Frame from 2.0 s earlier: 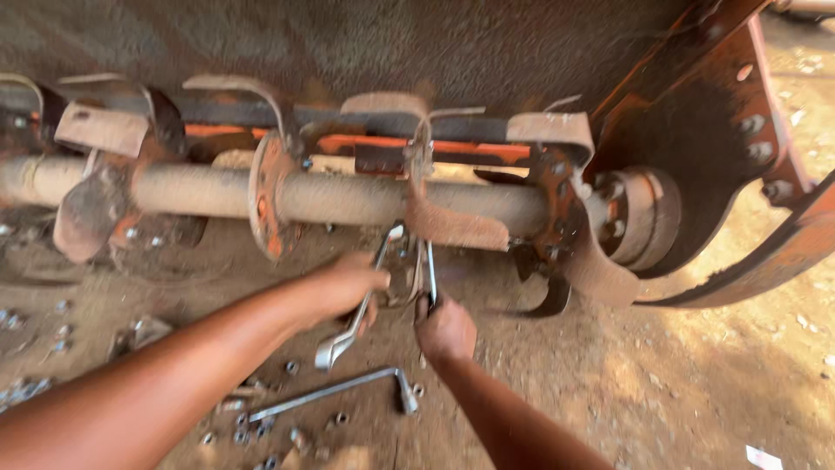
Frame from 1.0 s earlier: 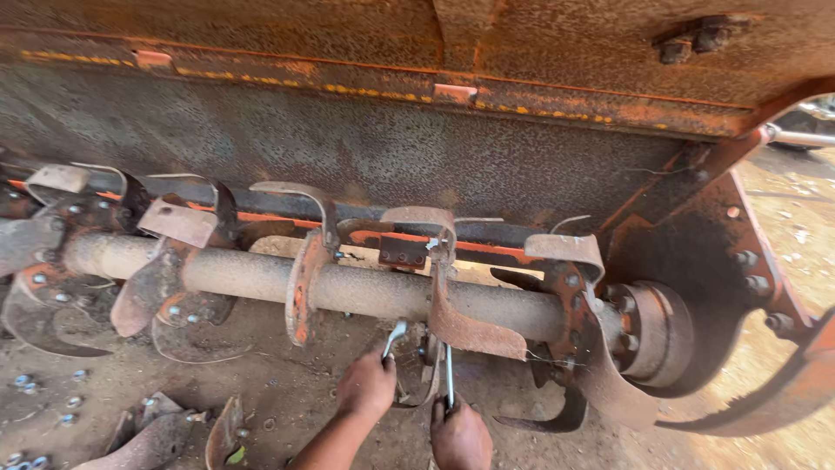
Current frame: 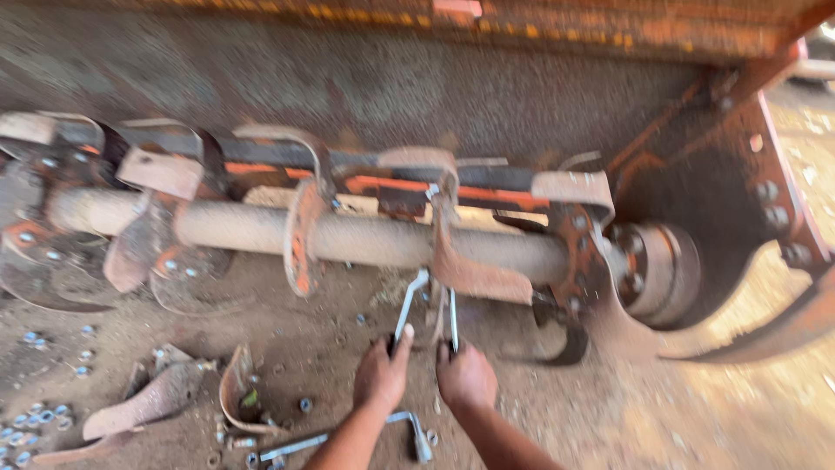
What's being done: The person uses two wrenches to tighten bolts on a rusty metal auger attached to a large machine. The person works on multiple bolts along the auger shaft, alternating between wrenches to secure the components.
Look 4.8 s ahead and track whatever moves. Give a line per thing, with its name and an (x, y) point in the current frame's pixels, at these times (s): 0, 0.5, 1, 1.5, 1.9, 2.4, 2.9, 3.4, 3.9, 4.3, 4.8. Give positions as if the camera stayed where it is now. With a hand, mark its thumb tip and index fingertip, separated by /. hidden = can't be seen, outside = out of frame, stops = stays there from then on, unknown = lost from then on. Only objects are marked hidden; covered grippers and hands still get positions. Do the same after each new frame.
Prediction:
long silver offset ring spanner: (395, 337) (397, 336) (394, 325) (390, 339) (405, 338) (384, 323) (369, 337) (387, 348) (401, 354) (402, 347) (395, 355)
left hand: (406, 328)/(395, 339) (406, 381)/(383, 416) (419, 365)/(387, 396) (418, 299)/(417, 304) (426, 279)/(427, 291) (420, 280)/(420, 290) (385, 269)/(385, 250) (413, 290)/(413, 266) (417, 334)/(399, 348) (416, 397)/(386, 408) (413, 345)/(404, 359)

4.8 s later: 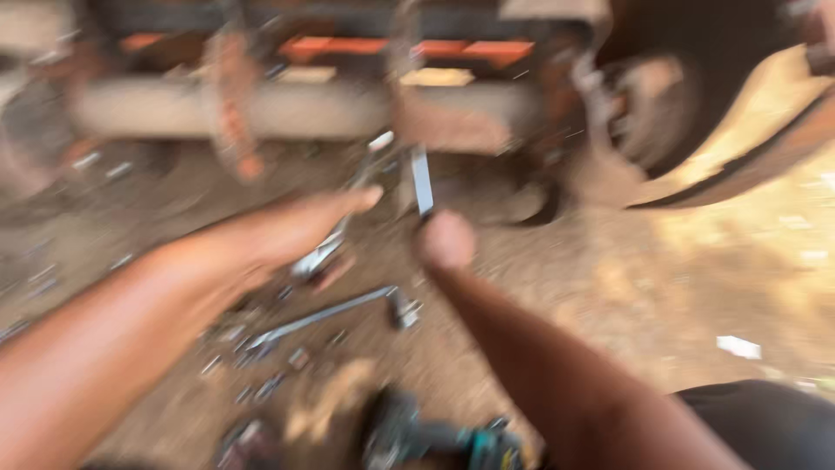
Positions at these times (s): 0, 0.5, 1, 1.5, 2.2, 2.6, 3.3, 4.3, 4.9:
long silver offset ring spanner: (347, 209) (344, 212) (353, 208) (334, 213) (354, 219) (361, 222) (360, 193) (358, 222) (361, 204)
left hand: (364, 194)/(360, 214) (372, 144)/(371, 155) (370, 137)/(371, 152) (356, 135)/(353, 118) (375, 153)/(365, 146) (376, 145)/(363, 143) (382, 163)/(358, 120) (387, 156)/(367, 125) (384, 230)/(362, 251)
right hand: (409, 216)/(419, 221) (409, 210)/(420, 228) (407, 211)/(419, 221) (410, 210)/(418, 221) (411, 209)/(417, 218) (409, 209)/(416, 222) (410, 207)/(418, 221) (405, 206)/(413, 210) (406, 201)/(414, 204)

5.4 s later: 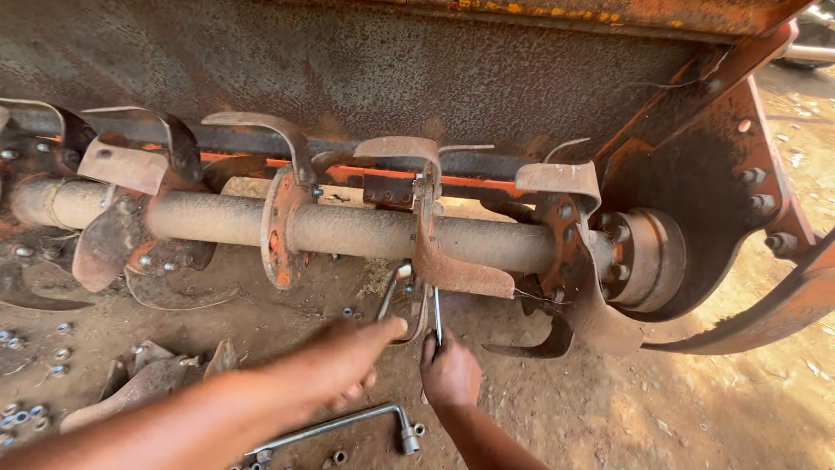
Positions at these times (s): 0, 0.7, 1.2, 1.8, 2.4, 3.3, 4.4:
long silver offset ring spanner: (376, 326) (394, 325) (353, 319) (320, 421) (356, 353) (383, 337) (385, 329)
left hand: (401, 332)/(394, 349) (413, 272)/(415, 284) (367, 263)/(367, 274) (350, 430)/(348, 424) (370, 295)/(364, 283) (402, 281)/(398, 275) (409, 374)/(372, 395)
right hand: (434, 340)/(439, 340) (438, 330)/(444, 336) (437, 335)/(444, 334) (433, 343)/(439, 344) (436, 339)/(443, 362) (430, 312)/(438, 292) (430, 325)/(436, 327)

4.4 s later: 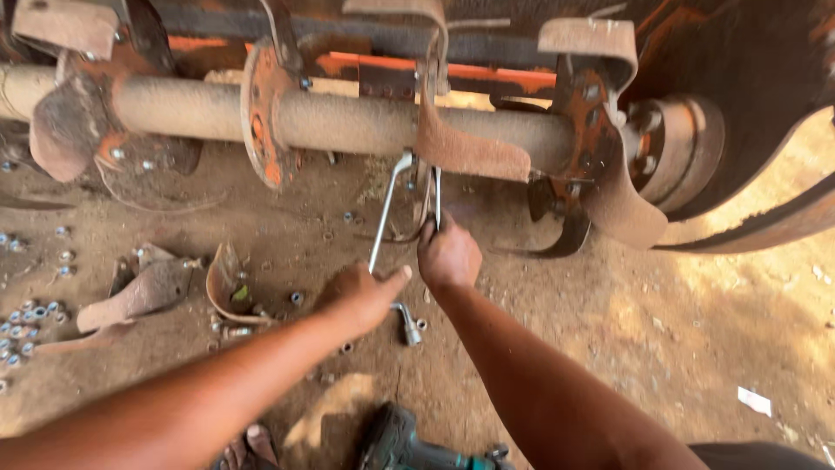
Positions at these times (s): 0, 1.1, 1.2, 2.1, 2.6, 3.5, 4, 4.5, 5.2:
long silver offset ring spanner: (381, 228) (368, 232) (367, 235) (366, 246) (376, 236) (361, 226) (376, 226) (368, 232) (380, 248)
left hand: (408, 273)/(371, 295) (385, 162)/(388, 179) (372, 162)/(374, 181) (395, 173)/(388, 163) (396, 230)/(375, 243) (368, 229)/(359, 269) (403, 169)/(410, 180) (388, 167)/(389, 181) (398, 181)/(395, 160)

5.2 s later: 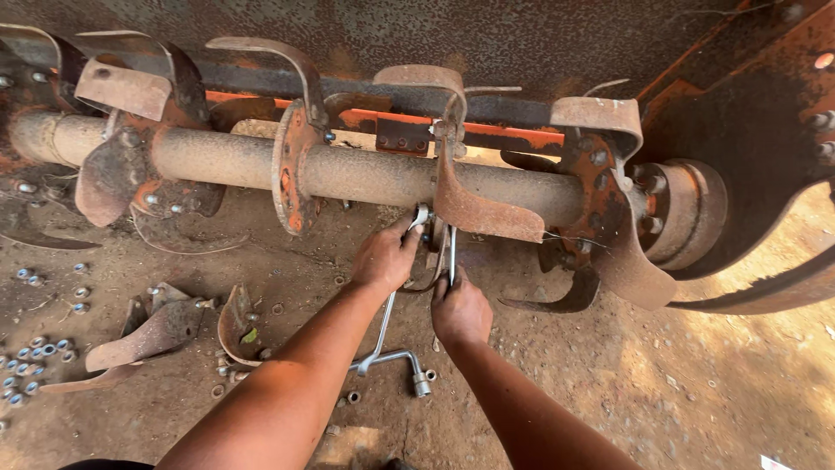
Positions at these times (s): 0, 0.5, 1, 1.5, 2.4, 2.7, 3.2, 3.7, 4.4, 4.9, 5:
long silver offset ring spanner: (393, 292) (399, 293) (397, 288) (397, 287) (399, 276) (382, 276) (398, 291) (397, 285) (392, 275) (382, 270) (386, 272)
left hand: (415, 229)/(412, 208) (418, 232)/(406, 257) (415, 328)/(386, 346) (415, 340)/(378, 367) (422, 220)/(426, 227) (416, 219)/(418, 228) (411, 255)/(403, 225) (419, 246)/(397, 243) (414, 329)/(385, 352) (406, 243)/(407, 259) (423, 227)/(423, 237)

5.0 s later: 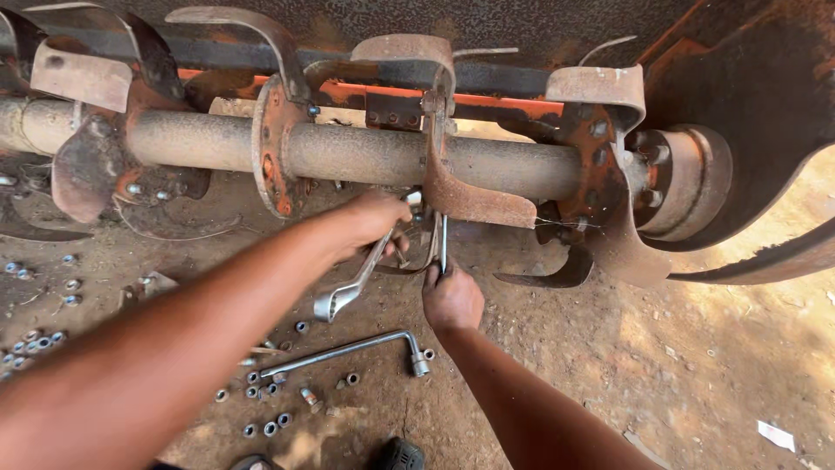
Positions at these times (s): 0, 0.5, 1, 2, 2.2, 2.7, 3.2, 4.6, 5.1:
long silver offset ring spanner: (374, 256) (375, 251) (327, 238) (383, 267) (374, 257) (391, 254) (386, 263) (382, 264) (388, 269)
left hand: (409, 209)/(411, 219) (407, 199)/(412, 210) (354, 193)/(351, 170) (389, 284)/(386, 287) (375, 273)/(369, 265) (392, 271)/(379, 255) (413, 289)/(383, 306) (408, 206)/(407, 223) (402, 209)/(396, 211)

